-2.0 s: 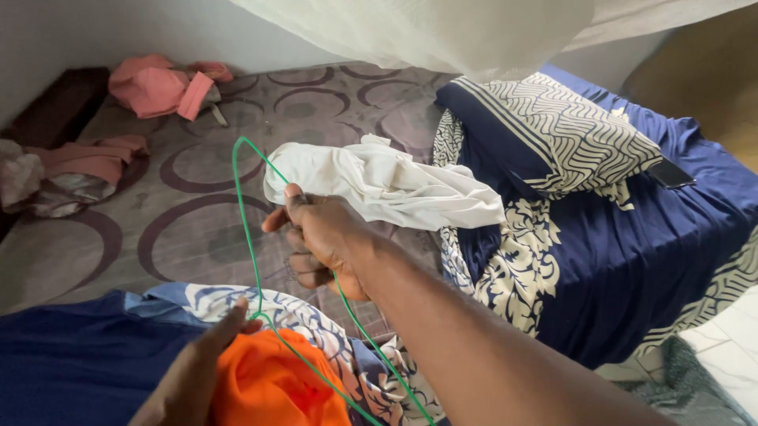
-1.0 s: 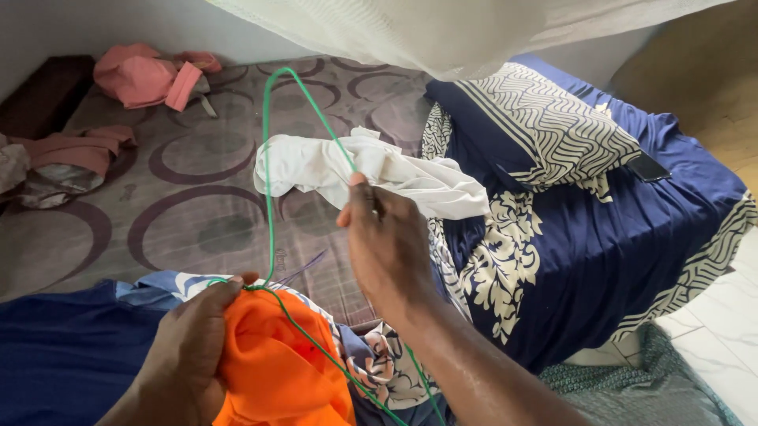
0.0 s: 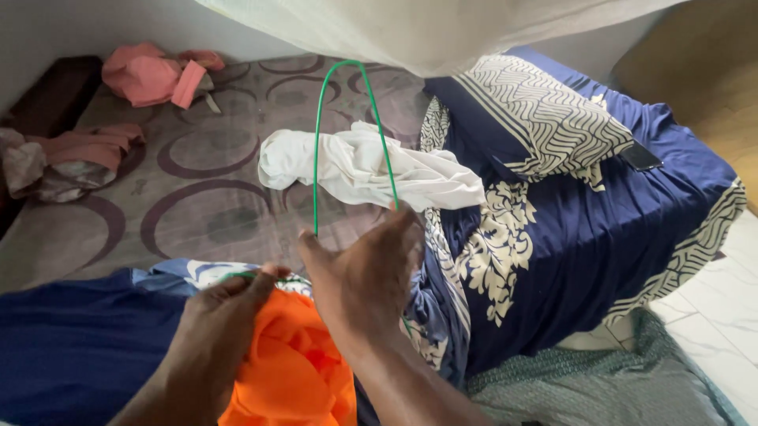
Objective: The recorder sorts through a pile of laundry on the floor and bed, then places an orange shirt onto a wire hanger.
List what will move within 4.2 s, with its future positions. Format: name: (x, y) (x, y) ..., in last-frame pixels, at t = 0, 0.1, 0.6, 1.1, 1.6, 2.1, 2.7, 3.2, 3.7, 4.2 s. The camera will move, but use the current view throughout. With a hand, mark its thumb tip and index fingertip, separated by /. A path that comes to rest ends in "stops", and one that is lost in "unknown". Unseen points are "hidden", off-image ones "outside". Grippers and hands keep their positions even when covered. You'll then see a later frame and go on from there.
green wire hanger: (317, 243) (319, 239) (337, 222) (356, 212) (375, 222) (424, 220) (705, 288) outside outside hidden
orange polo shirt: (290, 361) (289, 361) (295, 359) (299, 358) (337, 406) outside outside outside outside outside
left hand: (272, 261)/(290, 282) (268, 260)/(286, 279) (257, 264)/(266, 281) (294, 264)/(300, 254) (356, 297)/(353, 313) (387, 273)/(379, 281) (565, 342)/(462, 303) (541, 425)/(508, 292) (439, 343)/(449, 293) (432, 354)/(433, 249)
right hand: (302, 237)/(401, 199) (306, 231)/(393, 199) (324, 213)/(391, 192) (362, 176)/(429, 198) (421, 148)/(483, 238) (482, 144)/(487, 158) outside unknown

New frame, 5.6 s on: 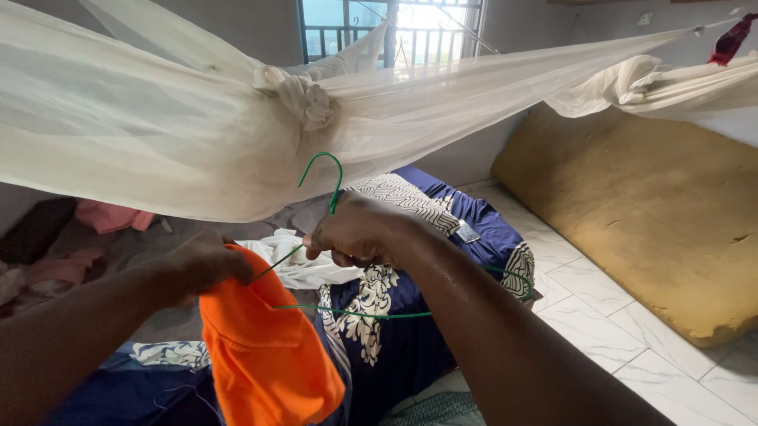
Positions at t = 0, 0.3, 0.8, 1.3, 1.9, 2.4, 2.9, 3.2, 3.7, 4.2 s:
green wire hanger: (332, 246) (327, 256) (327, 265) (308, 261) (270, 252) (237, 243) (216, 250) (228, 231) (249, 218) (264, 201)
orange polo shirt: (263, 346) (249, 336) (285, 314) (261, 332) (232, 325) (224, 317) (262, 315) (245, 307) (275, 303) (294, 287)
left hand: (250, 268)/(251, 270) (274, 245)/(262, 260) (259, 254)/(286, 250) (284, 257)/(287, 263) (271, 220)/(265, 248) (256, 214)/(229, 241) (234, 225)/(181, 247) (232, 195)/(178, 226) (230, 227)/(221, 216) (267, 247)/(257, 264)
right hand: (305, 242)/(310, 255) (298, 260)/(308, 270) (303, 261)/(299, 267) (280, 246)/(285, 253) (304, 247)/(298, 252) (257, 283)/(286, 231) (296, 233)/(279, 237) (287, 211)/(273, 223) (313, 237)/(297, 221) (319, 224)/(303, 210)

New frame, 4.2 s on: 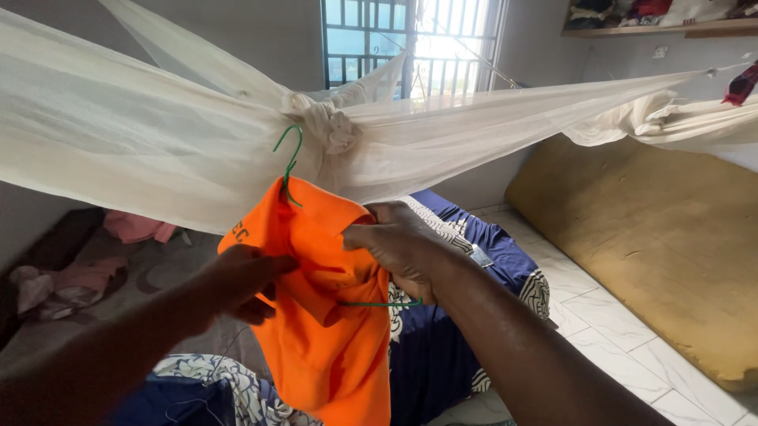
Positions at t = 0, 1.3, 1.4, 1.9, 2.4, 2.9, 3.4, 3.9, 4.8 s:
green wire hanger: (296, 219) (323, 252) (328, 246) (317, 226) (333, 232) (342, 233) (329, 230) (370, 243) (338, 248)
orange polo shirt: (317, 302) (278, 333) (274, 333) (270, 313) (305, 311) (287, 301) (255, 308) (256, 323) (283, 321)
left hand: (292, 263)/(281, 278) (282, 228)/(284, 249) (274, 227)/(277, 250) (294, 228)/(292, 243) (304, 232)/(321, 217) (304, 243)/(339, 196) (252, 207)/(260, 214) (244, 212)/(257, 223) (275, 221)/(284, 239)
right hand: (345, 242)/(330, 228) (376, 242)/(381, 252) (381, 236)/(384, 249) (346, 230)/(351, 249) (337, 235)/(333, 237) (353, 245)/(347, 240) (375, 246)/(374, 243) (464, 253)/(439, 251) (425, 268)/(404, 257)

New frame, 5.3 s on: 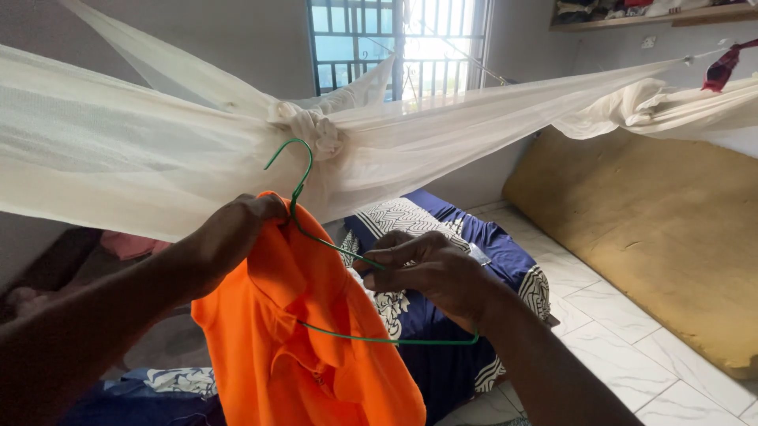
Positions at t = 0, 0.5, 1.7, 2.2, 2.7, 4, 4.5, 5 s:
green wire hanger: (314, 248) (316, 258) (265, 256) (279, 258) (283, 254) (303, 287) (289, 294) (289, 286)
orange polo shirt: (296, 331) (290, 332) (303, 333) (308, 336) (306, 335) (249, 316) (292, 332) (284, 327)
left hand: (278, 212)/(298, 234) (328, 231)/(294, 242) (249, 207)/(249, 210) (290, 244)/(249, 212) (303, 262)/(256, 215) (302, 275)/(303, 216) (285, 288)/(294, 234) (282, 288)/(303, 253)
right hand: (371, 281)/(358, 265) (346, 290)/(321, 267) (373, 280)/(368, 291) (379, 293)/(373, 285) (383, 272)/(381, 277) (308, 258)/(308, 252) (313, 266)/(304, 261) (320, 274)/(333, 256)

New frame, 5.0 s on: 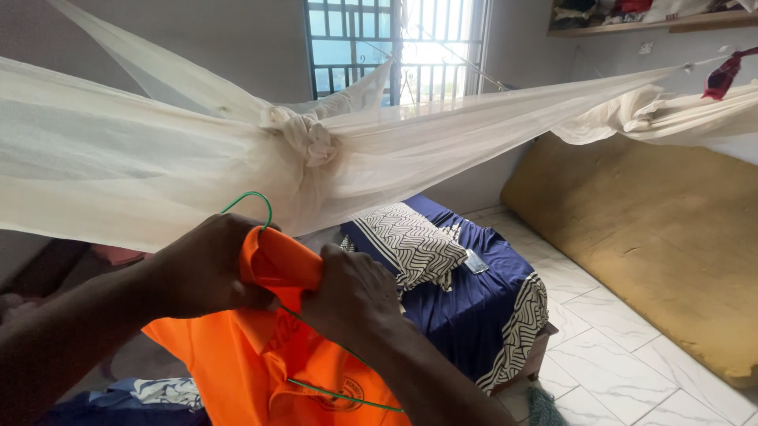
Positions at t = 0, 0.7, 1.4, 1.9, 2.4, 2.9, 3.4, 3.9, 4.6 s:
green wire hanger: (278, 305) (263, 261) (275, 256) (276, 273) (254, 290) (240, 296) (233, 299) (227, 289) (259, 298)
orange polo shirt: (272, 349) (275, 328) (338, 327) (356, 346) (334, 350) (307, 353) (294, 356) (293, 347) (328, 361)
left hand: (271, 308)/(293, 269) (265, 258)/(254, 240) (298, 260)/(226, 222) (346, 281)/(341, 268) (349, 306)/(350, 308) (348, 294)/(323, 309) (317, 292)/(316, 283) (299, 294)/(308, 275) (303, 303)/(310, 294)
right hand: (312, 291)/(326, 271) (373, 293)/(370, 294) (401, 267)/(385, 277) (395, 271)/(379, 278) (382, 283)/(374, 280) (388, 285)/(377, 287) (351, 295)/(362, 306) (361, 285)/(354, 276) (399, 268)/(386, 266)

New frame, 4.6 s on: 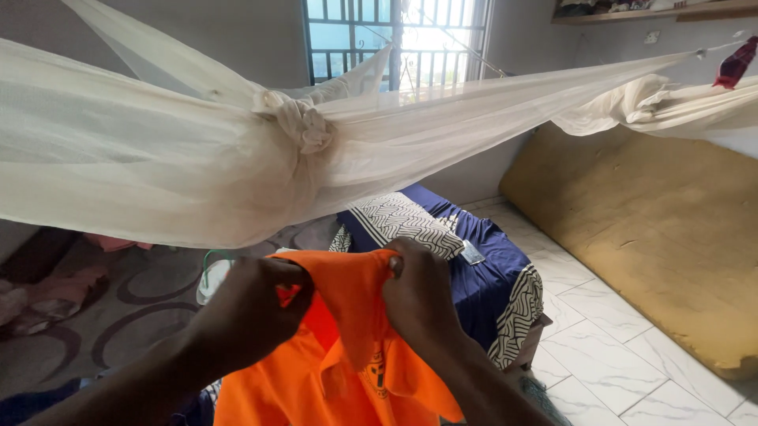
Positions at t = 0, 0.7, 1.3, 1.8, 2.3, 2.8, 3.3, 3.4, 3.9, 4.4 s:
green wire hanger: (255, 290) (278, 254) (322, 237) (339, 237) (335, 237) (375, 221) (398, 209) (392, 209) (342, 246) (340, 247)
orange polo shirt: (326, 355) (331, 342) (353, 346) (337, 330) (330, 336) (346, 327) (343, 316) (343, 314) (348, 332) (348, 339)
left hand: (300, 295)/(307, 286) (285, 262)/(281, 282) (313, 261)/(314, 262) (273, 252)/(280, 256) (287, 308)/(293, 294) (236, 312)/(245, 309) (219, 320)/(223, 310) (222, 322)/(224, 309) (291, 267)/(290, 242) (305, 251)/(292, 236)
right hand: (399, 261)/(386, 258) (445, 293)/(429, 267) (330, 197)/(338, 204) (335, 188)/(348, 197) (328, 175)/(342, 196) (379, 162)/(390, 180) (415, 144)/(427, 154) (415, 143)/(426, 154) (341, 181)/(354, 200) (341, 185)/(348, 208)

